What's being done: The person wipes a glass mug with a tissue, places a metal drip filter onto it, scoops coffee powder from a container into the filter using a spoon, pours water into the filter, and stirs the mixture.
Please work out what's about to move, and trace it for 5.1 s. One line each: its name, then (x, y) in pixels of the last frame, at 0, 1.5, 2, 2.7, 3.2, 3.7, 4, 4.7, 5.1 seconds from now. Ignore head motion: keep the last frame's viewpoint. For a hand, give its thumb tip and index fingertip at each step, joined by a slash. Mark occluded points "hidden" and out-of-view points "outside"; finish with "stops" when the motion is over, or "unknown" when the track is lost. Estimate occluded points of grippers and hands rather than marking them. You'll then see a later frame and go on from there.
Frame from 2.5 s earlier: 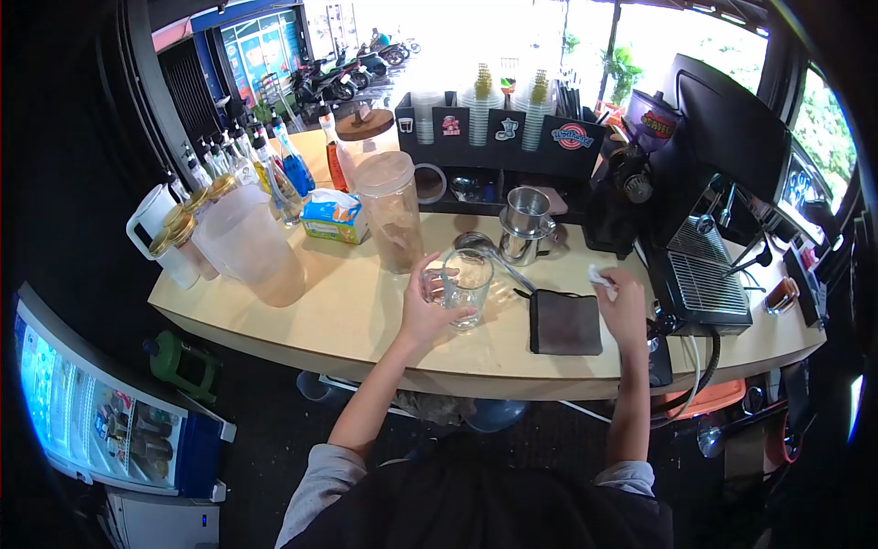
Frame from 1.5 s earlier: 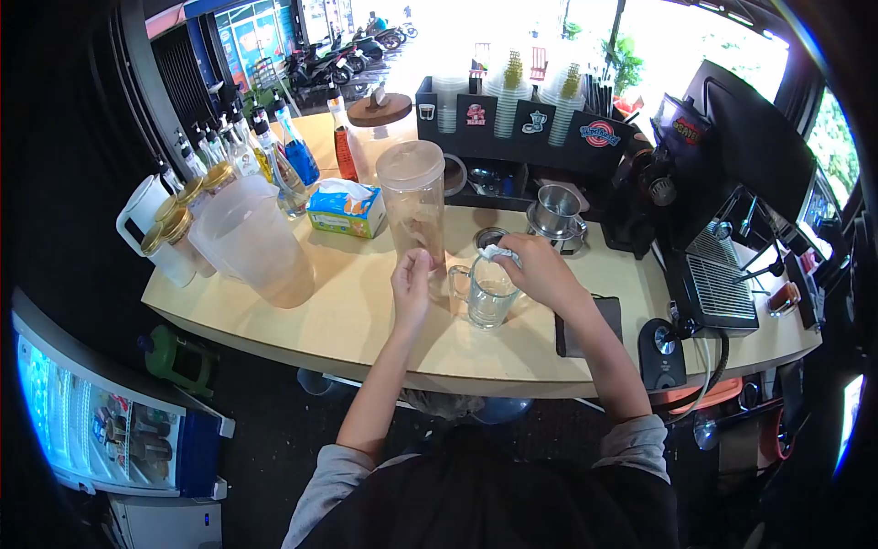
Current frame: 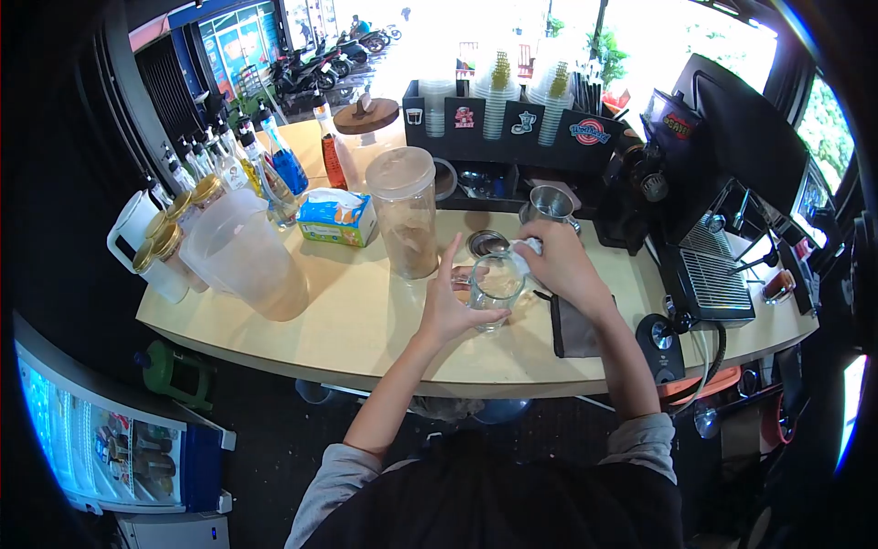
crumpled white tissue: (527, 251) (492, 270) (557, 241) (531, 271) (513, 281) (512, 296) (533, 291) (523, 254) (538, 286)
left hand: (506, 314)/(456, 234) (508, 311)/(472, 236) (508, 311)/(473, 239) (509, 310)/(473, 241) (511, 309)/(475, 246) (509, 310)/(476, 246) stops
right hand: (518, 249)/(519, 241) (514, 276)/(497, 275) (563, 251)/(552, 240) (529, 277)/(520, 266) (521, 292)/(520, 279) (519, 305)/(512, 292) (524, 298)/(518, 290) (531, 265)/(523, 254) (529, 304)/(529, 289)

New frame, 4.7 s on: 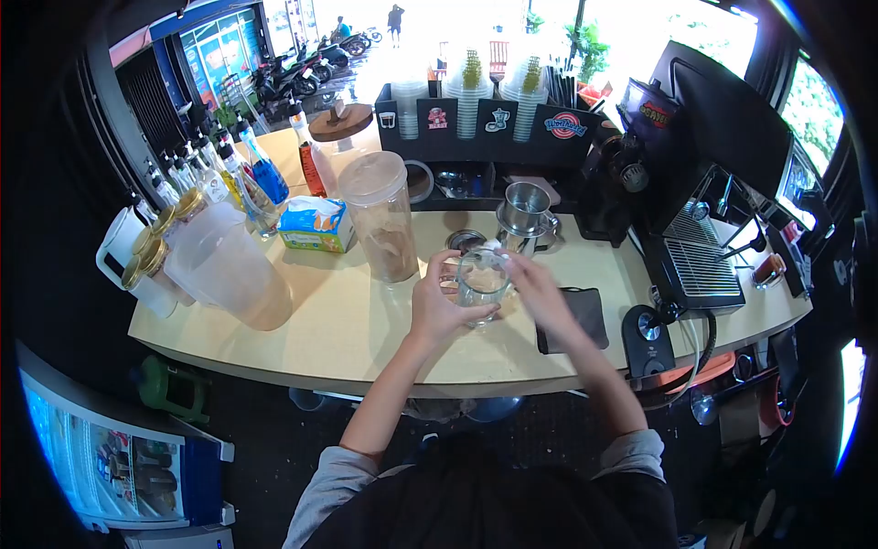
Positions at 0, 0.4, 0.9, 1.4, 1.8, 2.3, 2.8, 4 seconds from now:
crumpled white tissue: (499, 253) (518, 284) (476, 242) (485, 257) (493, 279) (515, 256) (479, 291) (586, 287)
left hand: (495, 308)/(458, 253) (495, 305)/(455, 252) (492, 310)/(458, 244) (490, 311)/(454, 243) (492, 310)/(456, 249) (492, 307)/(459, 253) (489, 308)/(460, 253) (482, 292)/(443, 239)
right hand: (508, 262)/(500, 252) (509, 302)/(508, 287) (493, 255)/(481, 248) (483, 268)/(474, 263) (501, 289)/(489, 286) (521, 263)/(512, 255) (499, 303)/(493, 293) (549, 232)/(553, 219)

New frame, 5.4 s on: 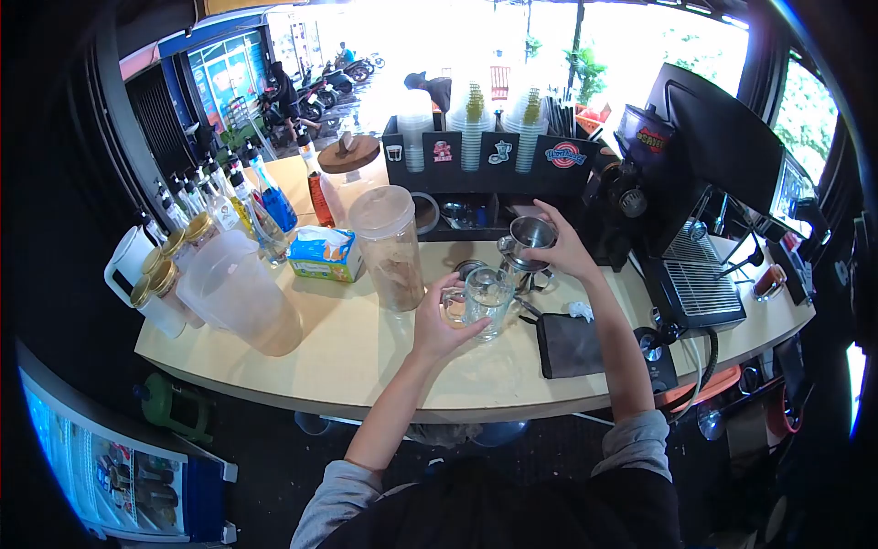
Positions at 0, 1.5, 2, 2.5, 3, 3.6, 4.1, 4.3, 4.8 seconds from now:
clear glass mug: (487, 302) (485, 316) stops
metal drip filter: (531, 242) (496, 269) (492, 276) stops
small steel pitcher: (525, 276) (525, 276) (525, 276) (525, 276) (525, 276) (527, 266) (533, 267) (549, 251) (546, 230)
left hand: (488, 321)/(454, 273) (451, 312)/(447, 298) (450, 311)/(447, 298) (450, 312)/(448, 300) (445, 308)/(435, 288) (493, 302)/(463, 252) (500, 307)/(469, 258) (504, 305)/(472, 255) (503, 300)/(478, 254)
right hand: (524, 259)/(536, 202) (488, 288)/(501, 219) (487, 309)/(494, 230) (484, 299)/(493, 228) (522, 256)/(526, 218) (538, 271)/(543, 280) (552, 268)/(550, 273) (574, 249)/(571, 253) (554, 210)/(565, 216)

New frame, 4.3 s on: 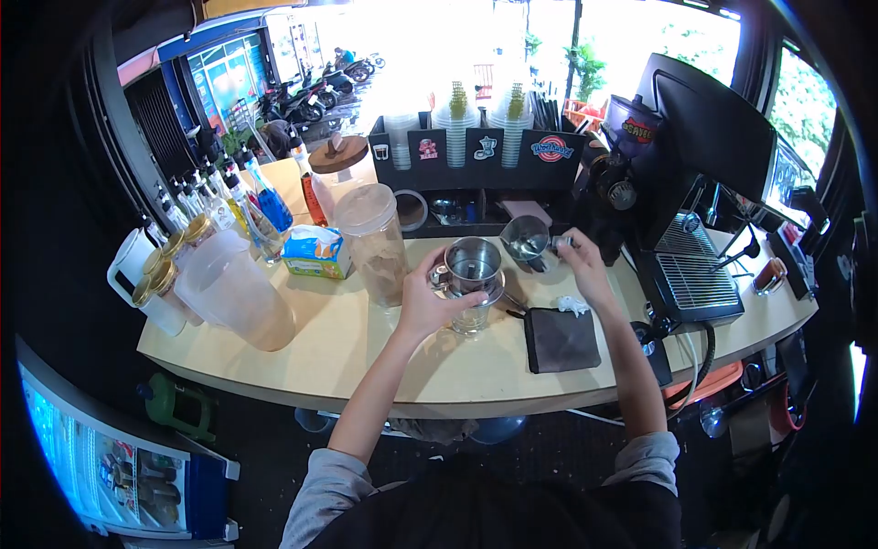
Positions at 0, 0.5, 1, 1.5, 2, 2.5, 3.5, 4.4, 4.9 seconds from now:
small steel pitcher: (527, 243) (515, 222) (494, 214) (487, 214) (489, 225) (513, 233) (515, 260) (508, 256) (508, 256)
translucent round container lid: (365, 207) (365, 207) (365, 207) (365, 207) (365, 207) (365, 207) (365, 207) (367, 208) (360, 233)
left hand: (484, 298)/(453, 250) (483, 293)/(459, 248) (483, 296)/(460, 247) (483, 295)/(459, 249) (484, 295)/(460, 247) (485, 294)/(463, 248) (445, 294)/(418, 255) (405, 269)/(343, 246) (408, 301)/(363, 265)
right hand: (557, 242)/(554, 246) (530, 202)/(542, 208) (499, 200)/(514, 196) (488, 204)/(500, 195) (495, 213)/(506, 202) (519, 219)/(535, 217) (538, 246)/(543, 253) (545, 249)/(553, 240) (378, 259)/(383, 204)

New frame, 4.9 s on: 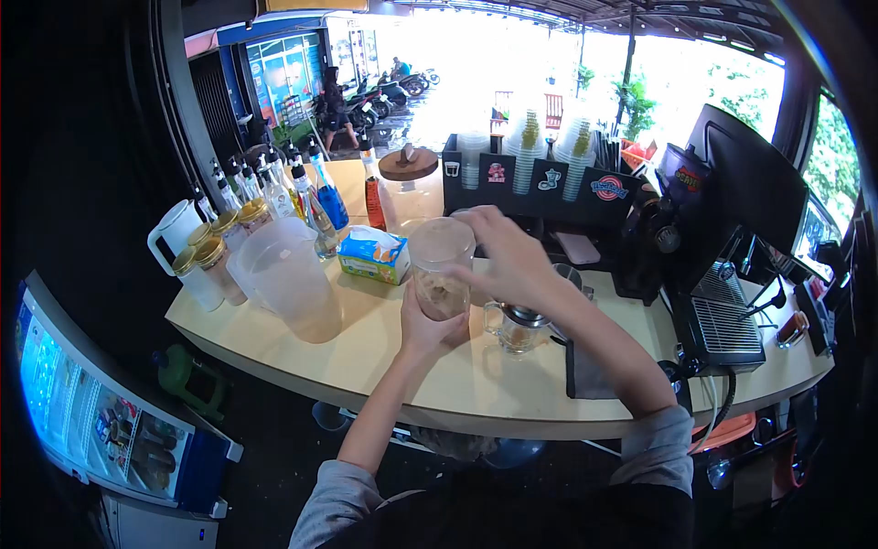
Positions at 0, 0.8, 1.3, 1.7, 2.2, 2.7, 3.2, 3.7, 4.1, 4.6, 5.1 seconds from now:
tall clear coffee powder container: (442, 279) (410, 294) (374, 278) (374, 276) (379, 273) (394, 291) stops
translucent round container lid: (442, 242) (393, 252) (419, 232) (444, 288) hidden hidden hidden hidden hidden hidden hidden
left hand: (464, 314)/(425, 274) (425, 333)/(411, 286) (397, 309)/(369, 270) (395, 309)/(364, 270) (394, 311)/(364, 274) (401, 318)/(367, 272) stops
right hand: (455, 268)/(466, 218) (384, 277)/(376, 231) (383, 230)/(432, 197) (427, 274)/(460, 262) (384, 243)/(387, 227) (385, 300)/(394, 302) (384, 308)/(394, 297) (387, 317)/(399, 296) (391, 306)/(399, 296) (401, 304)/(396, 296) (407, 294)/(402, 295)

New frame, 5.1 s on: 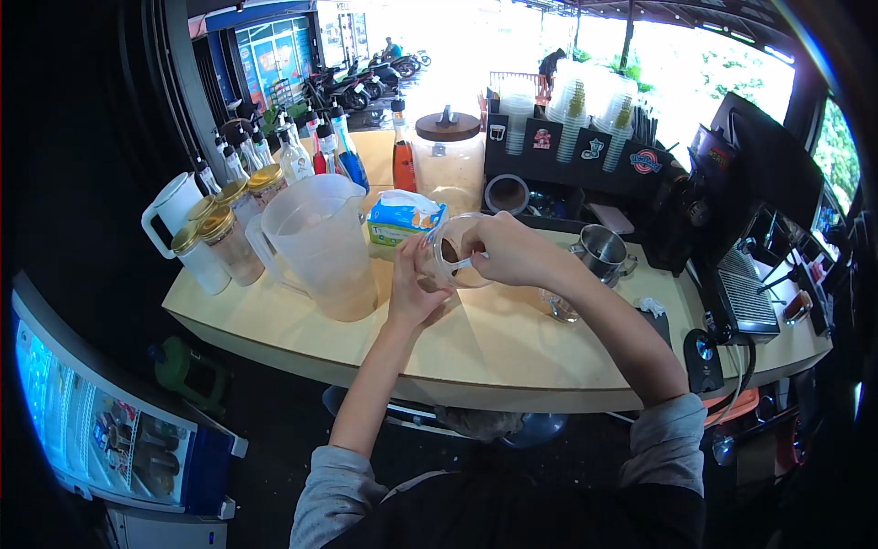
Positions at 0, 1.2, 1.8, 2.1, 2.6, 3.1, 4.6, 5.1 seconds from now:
tall clear coffee powder container: (450, 254) (465, 238) (471, 231) stops
white plastic spoon: (460, 259) (547, 203) (632, 226) (639, 238) (638, 233) (639, 235) (624, 245) (553, 181)
left hand: (452, 290)/(423, 235) (485, 281)/(448, 236) (561, 285)/(543, 250) (597, 286)/(572, 226) (588, 291)/(569, 243) (589, 291)/(570, 243) unknown
right hand: (481, 256)/(472, 257) (579, 209)/(573, 208) (657, 234)/(652, 232) (660, 248)/(655, 243) (659, 247)/(656, 237) (660, 251)/(656, 239) (648, 257)/(642, 246) (590, 193)/(582, 183)

